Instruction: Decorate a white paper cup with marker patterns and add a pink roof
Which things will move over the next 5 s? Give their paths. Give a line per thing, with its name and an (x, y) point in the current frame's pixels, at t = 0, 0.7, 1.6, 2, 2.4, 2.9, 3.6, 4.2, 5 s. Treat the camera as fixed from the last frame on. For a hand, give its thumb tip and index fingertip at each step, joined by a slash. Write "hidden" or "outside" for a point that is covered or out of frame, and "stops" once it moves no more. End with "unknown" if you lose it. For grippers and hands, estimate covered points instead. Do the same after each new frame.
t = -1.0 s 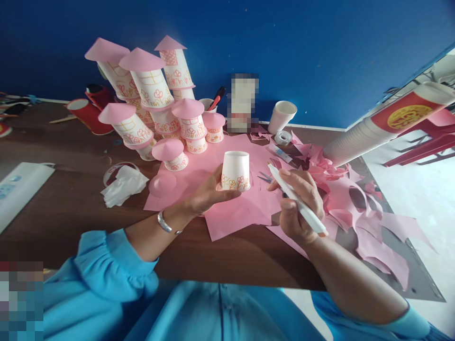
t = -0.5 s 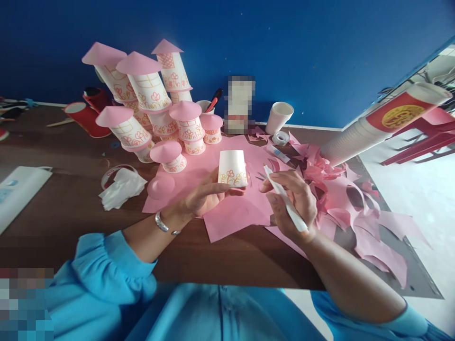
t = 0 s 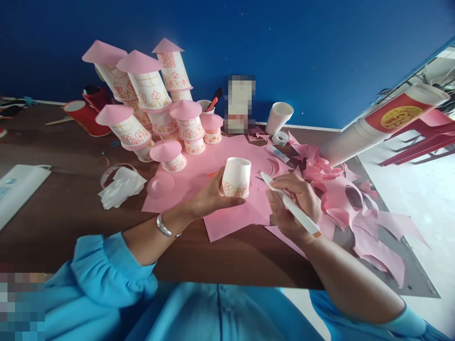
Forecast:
white paper cup with flower drawings: (236, 175) (240, 183) (241, 184) (241, 184) (241, 184) (238, 183) (236, 182) (234, 180) (240, 182)
white marker with orange end: (290, 205) (269, 217) (264, 215) (265, 214) (266, 213) (271, 210) (277, 204) (276, 207) (261, 221)
right hand: (266, 192)/(270, 186) (253, 201)/(253, 201) (251, 202)/(247, 197) (252, 201)/(249, 200) (253, 199)/(251, 199) (258, 197)/(255, 196) (263, 192)/(259, 190) (262, 196)/(258, 195) (249, 208)/(244, 205)

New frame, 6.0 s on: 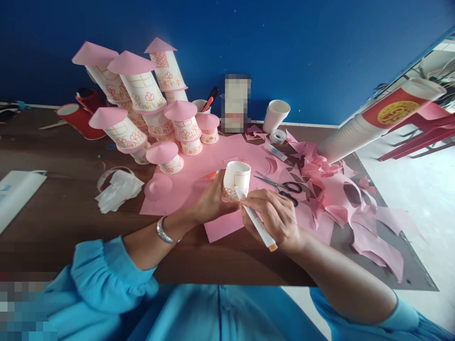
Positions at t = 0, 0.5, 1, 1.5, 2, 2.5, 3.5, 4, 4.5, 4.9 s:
white marker with orange end: (255, 219) (257, 218) (265, 212) (267, 206) (268, 208) (269, 209) (264, 213) stops
right hand: (244, 206)/(241, 205) (247, 205)/(242, 204) (254, 198)/(248, 196) (257, 195)/(251, 194) (256, 201)/(252, 193) (256, 199)/(254, 195) (250, 206)/(246, 198) (250, 204)/(248, 201) stops

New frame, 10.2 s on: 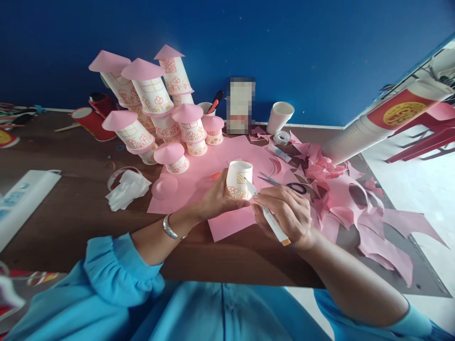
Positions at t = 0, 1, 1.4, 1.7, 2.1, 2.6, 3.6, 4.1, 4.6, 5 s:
left hand: (254, 204)/(246, 168) (254, 201)/(248, 169) (254, 204)/(249, 167) (254, 205)/(249, 167) (252, 202)/(251, 168) (253, 204)/(249, 172) (252, 203)/(251, 168) (250, 203)/(249, 180) (249, 207)/(254, 170) (247, 204)/(250, 178)

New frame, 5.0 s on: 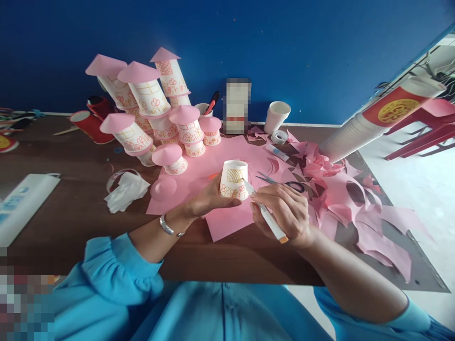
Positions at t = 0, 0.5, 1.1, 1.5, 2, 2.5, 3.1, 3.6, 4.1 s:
white marker with orange end: (265, 212) (268, 211) (266, 211) (270, 213) (267, 209) (270, 208) (271, 211) (279, 205) (275, 204)
left hand: (245, 203)/(248, 178) (245, 203)/(248, 178) (244, 205)/(247, 183) (244, 204)/(246, 183) (242, 205)/(243, 186) (242, 206)/(244, 184) (241, 206)/(243, 184) (237, 198)/(245, 174) (239, 201)/(245, 178)
right hand: (255, 200)/(250, 201) (256, 199)/(252, 200) (255, 199)/(252, 201) (258, 200)/(254, 202) (257, 198)/(253, 200) (260, 198)/(256, 199) (260, 198)/(255, 200) (263, 196)/(260, 194) (262, 195)/(260, 194)

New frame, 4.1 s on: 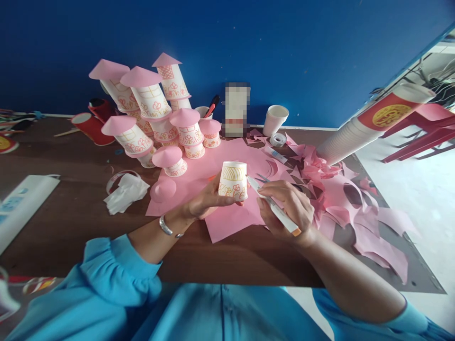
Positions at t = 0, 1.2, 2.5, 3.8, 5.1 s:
left hand: (238, 202)/(244, 179) (241, 204)/(247, 175) (242, 204)/(245, 182) (241, 203)/(243, 183) (242, 206)/(248, 169)

